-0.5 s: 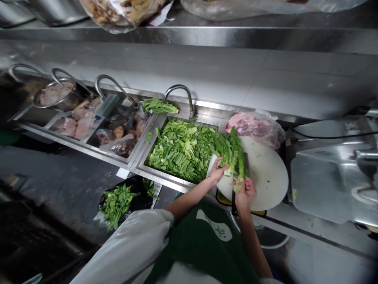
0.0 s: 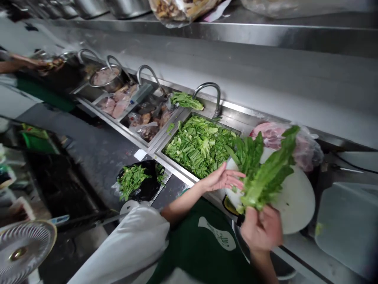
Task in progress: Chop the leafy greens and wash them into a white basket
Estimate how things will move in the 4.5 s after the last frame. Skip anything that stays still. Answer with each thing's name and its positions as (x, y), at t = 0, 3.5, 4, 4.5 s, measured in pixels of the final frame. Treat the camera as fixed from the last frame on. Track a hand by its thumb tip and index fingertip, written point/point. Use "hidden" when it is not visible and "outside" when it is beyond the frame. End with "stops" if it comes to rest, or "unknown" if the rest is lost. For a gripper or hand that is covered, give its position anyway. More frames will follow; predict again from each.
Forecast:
left hand: (224, 162)/(238, 176) (124, 176)/(122, 176) unknown
right hand: (235, 201)/(239, 198) (148, 172)/(150, 171) (195, 109)/(198, 107) unknown

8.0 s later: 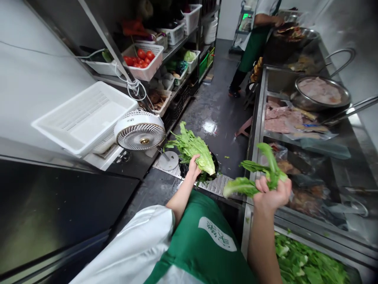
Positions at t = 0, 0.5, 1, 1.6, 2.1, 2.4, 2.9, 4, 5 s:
long light green lettuce head: (194, 149) (191, 151) (224, 150) (224, 181) (232, 221) (238, 225) outside outside outside
few narrow loose lettuce leaves: (260, 172) (216, 159) hidden hidden hidden hidden hidden hidden hidden
left hand: (201, 156)/(206, 152) (189, 167)/(196, 161) (210, 170)/(209, 152) (222, 168)/(223, 171) (242, 196)/(236, 206) (259, 271)/(247, 279) outside outside outside
right hand: (273, 179)/(279, 184) (218, 152)/(221, 155) (217, 155)/(210, 154) (233, 179)/(221, 178) (251, 245)/(243, 234) outside/(256, 283) outside outside outside

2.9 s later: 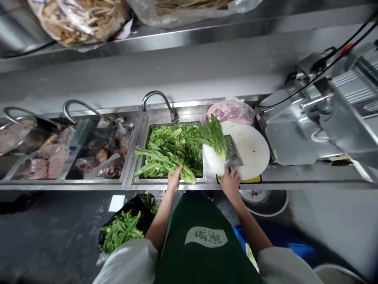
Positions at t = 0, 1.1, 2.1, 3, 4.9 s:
steel cleaver with black handle: (232, 155) (263, 148) (248, 143) (243, 138) hidden
dark green lettuce head: (215, 136) (217, 131) (220, 147) (216, 148) (210, 148)
long light green lettuce head: (167, 163) (206, 144) (212, 158) (210, 159) (214, 158)
left hand: (183, 164)/(180, 164) (227, 153)/(236, 138) (237, 162)/(233, 139) (234, 158)/(230, 140) (199, 183)/(195, 186)
right hand: (221, 177)/(221, 169) (268, 165)/(266, 163) (253, 159)/(252, 161) (251, 153)/(249, 155) unknown

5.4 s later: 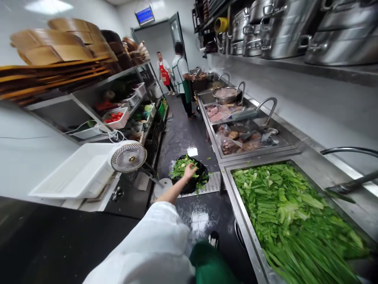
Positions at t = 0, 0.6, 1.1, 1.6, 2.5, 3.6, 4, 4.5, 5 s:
dark green lettuce head: (319, 256) outside outside outside stops
long light green lettuce head: (298, 267) outside (311, 276) (314, 277) (307, 271) (301, 270) stops
left hand: (203, 169)/(200, 168) outside outside outside outside outside outside outside outside

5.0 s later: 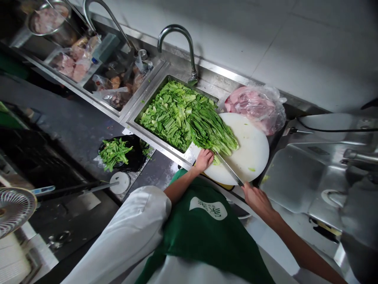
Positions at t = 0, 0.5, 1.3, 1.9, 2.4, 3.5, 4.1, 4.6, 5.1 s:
steel cleaver with black handle: (229, 168) (228, 169) (240, 180) (250, 177) (246, 171) (233, 163) (234, 165) (230, 162) (231, 163)
long light green lettuce head: (204, 140) (205, 141) (209, 142) (208, 143) (212, 146) (203, 142) stops
left hand: (214, 156)/(215, 156) (213, 156)/(214, 156) (221, 150)/(224, 147) (227, 152)/(224, 153) (218, 151)/(218, 150) (224, 160)/(223, 159) stops
right hand: (242, 187)/(244, 189) (239, 186)/(241, 188) (253, 201)/(254, 205) (258, 198)/(258, 202) (259, 195)/(261, 198) (246, 180)/(247, 182) (245, 182)/(247, 184) (243, 180)/(245, 182) (242, 180)/(245, 183)

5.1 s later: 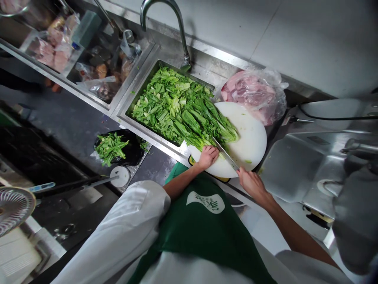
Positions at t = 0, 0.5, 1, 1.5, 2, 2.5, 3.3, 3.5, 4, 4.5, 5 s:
steel cleaver with black handle: (227, 155) (238, 160) (251, 158) (244, 152) (236, 143) (238, 158) (238, 160) (234, 159) (234, 159) (244, 160) (238, 160)
dark green lettuce head: (220, 121) (220, 121) (224, 126) (221, 120) (236, 125) stops
long light green lettuce head: (198, 135) (201, 138) (205, 135) (202, 135) (201, 134) (205, 136) (206, 138) (205, 137) (207, 137) (209, 136) (207, 139)
left hand: (219, 154)/(220, 153) (219, 150)/(219, 150) (231, 146)/(233, 140) (233, 145)/(232, 146) (230, 146)/(231, 144) (228, 147)/(227, 147) (226, 149)/(226, 148) (226, 148)/(226, 148) (224, 149)/(225, 148) (226, 146)/(231, 145) (227, 148)/(226, 149)
right hand: (238, 173)/(240, 175) (249, 179)/(251, 182) (258, 179)/(259, 181) (256, 175)/(257, 177) (243, 160)/(244, 162) (250, 180)/(250, 180) (247, 178)/(247, 180) (245, 178)/(245, 179) (244, 177)/(245, 179) (251, 179)/(251, 180) (249, 181)/(250, 181)

